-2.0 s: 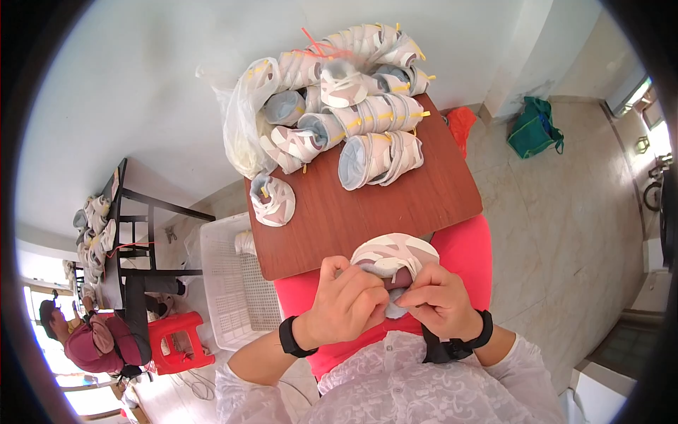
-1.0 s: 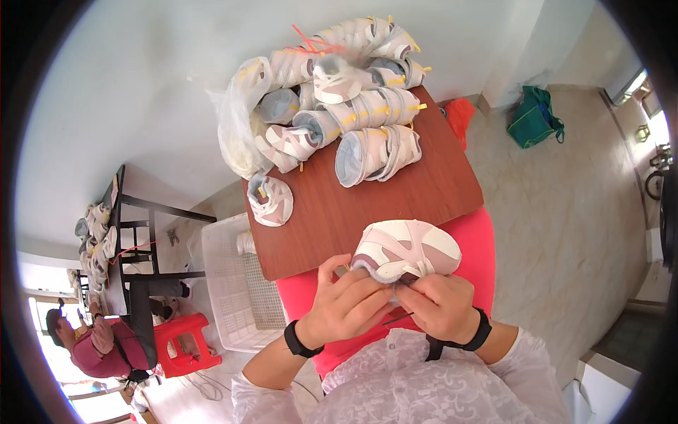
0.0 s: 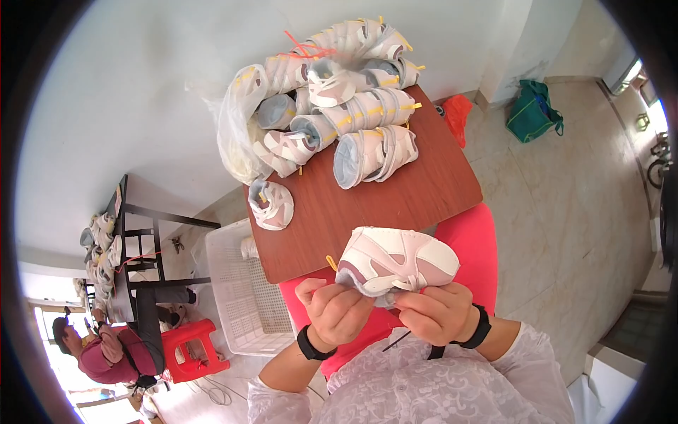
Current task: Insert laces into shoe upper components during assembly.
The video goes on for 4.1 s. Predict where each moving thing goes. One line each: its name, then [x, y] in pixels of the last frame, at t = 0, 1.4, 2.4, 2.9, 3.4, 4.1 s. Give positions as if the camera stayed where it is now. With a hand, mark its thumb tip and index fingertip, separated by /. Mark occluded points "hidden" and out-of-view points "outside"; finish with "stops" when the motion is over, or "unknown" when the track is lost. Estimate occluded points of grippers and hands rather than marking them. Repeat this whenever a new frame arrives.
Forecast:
laced white and pink shoe upper: [398, 261] [398, 279] [394, 299] [405, 299] [411, 300] [402, 289]
thin green-handled lacing tool: [397, 340] [437, 251] [394, 277] [412, 271] [417, 270] [398, 267]
left hand: [365, 297]/[371, 297] [366, 277]/[375, 262] [375, 273]/[379, 272] [383, 279]/[380, 277] [387, 282]/[386, 277] [383, 272]/[380, 270]
right hand: [405, 310]/[411, 314] [411, 260]/[399, 254] [398, 277]/[394, 273] [405, 278]/[407, 272] [405, 278]/[403, 276] [398, 271]/[411, 267]

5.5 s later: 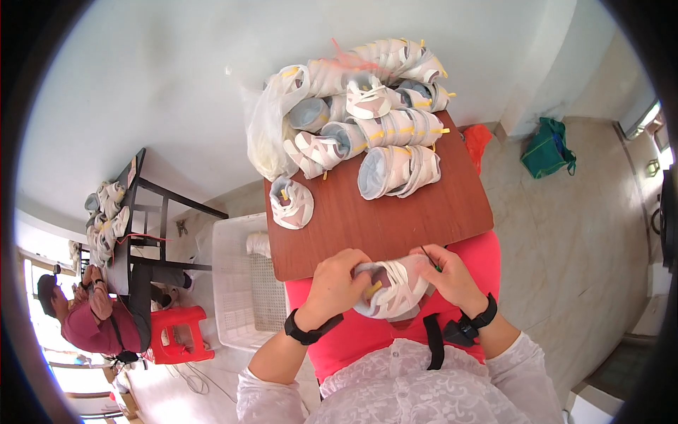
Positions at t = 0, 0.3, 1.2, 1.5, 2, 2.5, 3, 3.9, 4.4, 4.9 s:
laced white and pink shoe upper: [392, 287] [388, 267] [292, 214] [294, 215] [294, 203] [298, 200] [294, 199] [306, 224] [316, 228] [325, 228]
thin green-handled lacing tool: [432, 261] [424, 256] [402, 245] hidden hidden hidden [321, 192] hidden hidden hidden
left hand: [365, 272]/[367, 265] [366, 270]/[364, 257] [287, 215]/[298, 198] [298, 201]/[305, 195] [276, 194]/[279, 185] [282, 183]/[287, 178] [274, 184]/[277, 178] [277, 220]/[293, 206] [296, 233]/[304, 211] [304, 232]/[319, 215]
right hand: [413, 269]/[411, 264] [409, 261]/[397, 260] [391, 248]/[391, 248] [306, 212]/[314, 179] [303, 207]/[313, 189] [304, 188]/[308, 175] [311, 198]/[316, 187] [325, 221]/[329, 218] [349, 205]/[334, 214] [345, 219]/[338, 217]

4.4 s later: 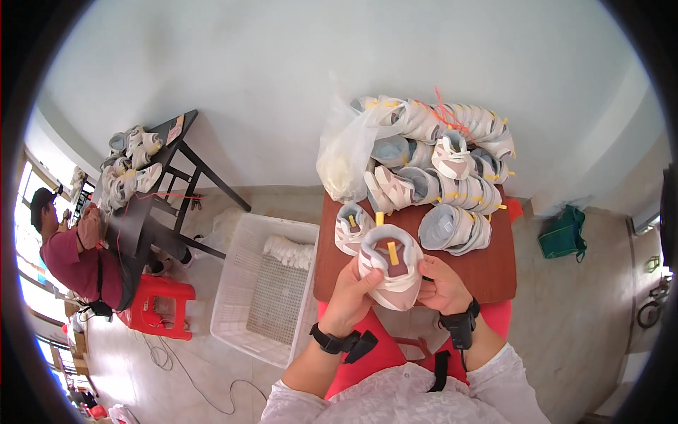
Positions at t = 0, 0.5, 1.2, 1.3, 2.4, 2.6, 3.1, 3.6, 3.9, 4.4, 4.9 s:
laced white and pink shoe upper: [391, 267] [396, 269] [380, 262] [380, 264] [383, 272] [384, 273] [387, 281] [381, 275] [382, 272] stops
thin green-handled lacing tool: hidden hidden [427, 262] [435, 263] [421, 256] [422, 258] [419, 264] [416, 272] [400, 277] [408, 277] [400, 279]
left hand: [375, 268]/[380, 247] [377, 268]/[389, 254] [359, 263]/[369, 247] [358, 263]/[369, 247] [381, 286]/[378, 256] [378, 284]/[379, 255] [382, 286]/[388, 259] [371, 280]/[379, 256] [379, 283]/[379, 254] [370, 278]/[374, 251] [396, 301]/[387, 262]
right hand: [429, 256]/[410, 259] [420, 266]/[409, 261] [410, 263]/[413, 252] [410, 266]/[416, 249] [413, 266]/[414, 253] [411, 263]/[410, 250] [406, 272]/[405, 258] [408, 283]/[406, 271] [397, 286]/[399, 276] [409, 286]/[410, 275] [404, 285]/[409, 277]

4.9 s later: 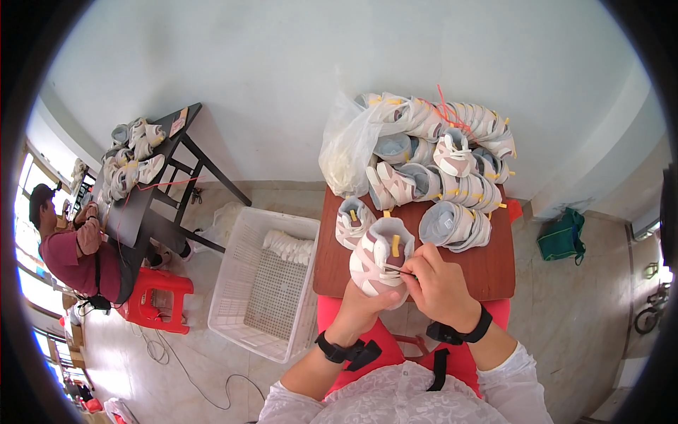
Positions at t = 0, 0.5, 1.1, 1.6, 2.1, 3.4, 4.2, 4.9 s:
laced white and pink shoe upper: [381, 260] [380, 263] [380, 263] [382, 262] [388, 268] [392, 273] [354, 220] [353, 214]
thin green-handled lacing tool: [400, 271] [398, 274] [405, 283] [410, 291] [406, 299] [430, 270] hidden hidden
left hand: [396, 293]/[388, 255] [399, 286]/[389, 260] [394, 285]/[383, 253] [399, 289]/[387, 254] [402, 297]/[395, 273] [387, 286]/[381, 261] [348, 240]/[337, 232] [343, 226]/[332, 201]
right hand: [404, 278]/[409, 270] [401, 283]/[407, 275] [409, 281]/[413, 275] [410, 284]/[409, 280] [412, 295]/[410, 291] [411, 289]/[427, 268] [367, 222]/[372, 200] [359, 223]/[369, 205]

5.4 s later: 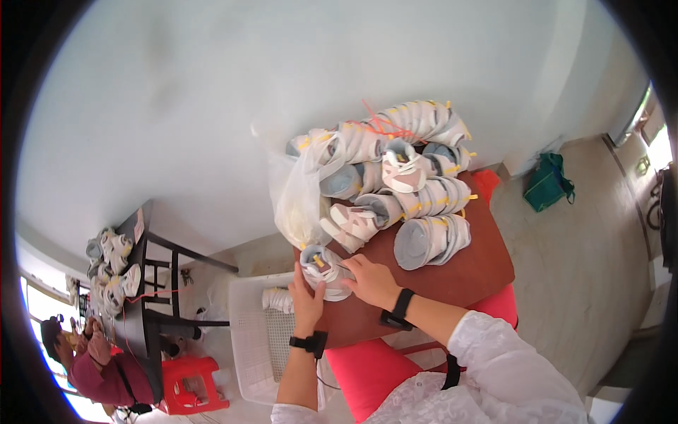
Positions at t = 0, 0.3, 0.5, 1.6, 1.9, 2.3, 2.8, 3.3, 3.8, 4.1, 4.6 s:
thin green-handled lacing tool: hidden hidden hidden hidden hidden hidden [353, 201] [357, 207] [358, 201] [354, 197] [458, 229]
translucent plastic bag: [297, 199] [297, 199] [297, 199] [295, 187] [297, 195] [304, 185] [309, 194] [305, 199] [301, 194] [297, 193] [296, 200]
bunch of cream laces: hidden hidden hidden hidden hidden hidden [297, 177] [295, 182] [292, 188] [276, 182] [363, 274]
left hand: [324, 285]/[299, 263] [346, 299]/[340, 289] [368, 266]/[363, 255] [308, 228]/[306, 222] [327, 243]/[322, 238] [315, 214]/[307, 218] [309, 190]/[308, 193] [308, 191]/[299, 197] [279, 173]/[283, 177] [264, 167]/[268, 170] [366, 263]/[366, 257]
right hand: [347, 280]/[348, 262] [450, 221]/[461, 209] [453, 228]/[463, 216] [394, 193]/[397, 194] [322, 210]/[327, 214] [355, 193]/[355, 201] [342, 204]/[346, 212] [347, 209]/[351, 218] [348, 201]/[350, 210] [344, 198]/[348, 208] [452, 234]/[455, 244]

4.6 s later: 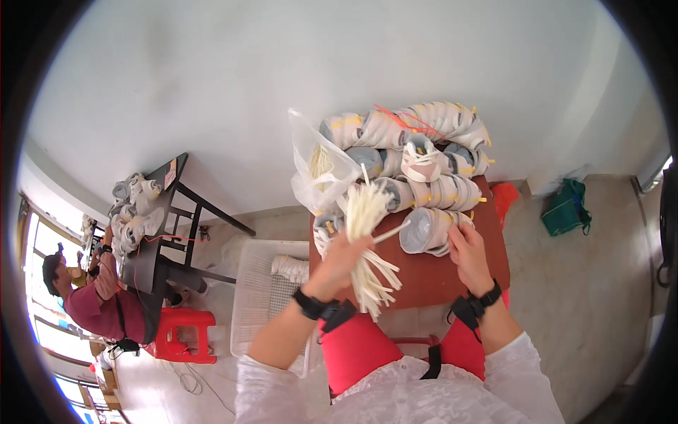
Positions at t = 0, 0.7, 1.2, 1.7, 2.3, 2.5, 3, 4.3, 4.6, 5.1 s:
thin green-handled lacing tool: [458, 223] hidden hidden [468, 313] [469, 334] [486, 312] hidden hidden hidden hidden
bunch of cream laces: [363, 246] [395, 269] stops
unlaced white and pink shoe upper: [420, 230] [420, 230] [420, 230] [420, 230] [420, 230] [420, 230] [420, 230] [416, 237] [417, 230] [382, 224]
left hand: [369, 238]/[370, 232] outside unknown
right hand: [452, 227]/[453, 237] [501, 307]/[499, 314] [493, 328]/[491, 335] [458, 314]/[463, 314] [461, 333]/[456, 339] [479, 309]/[471, 316] [442, 254]/[441, 248] [420, 245]/[424, 226] [433, 247]/[434, 234] [430, 254]/[430, 243]

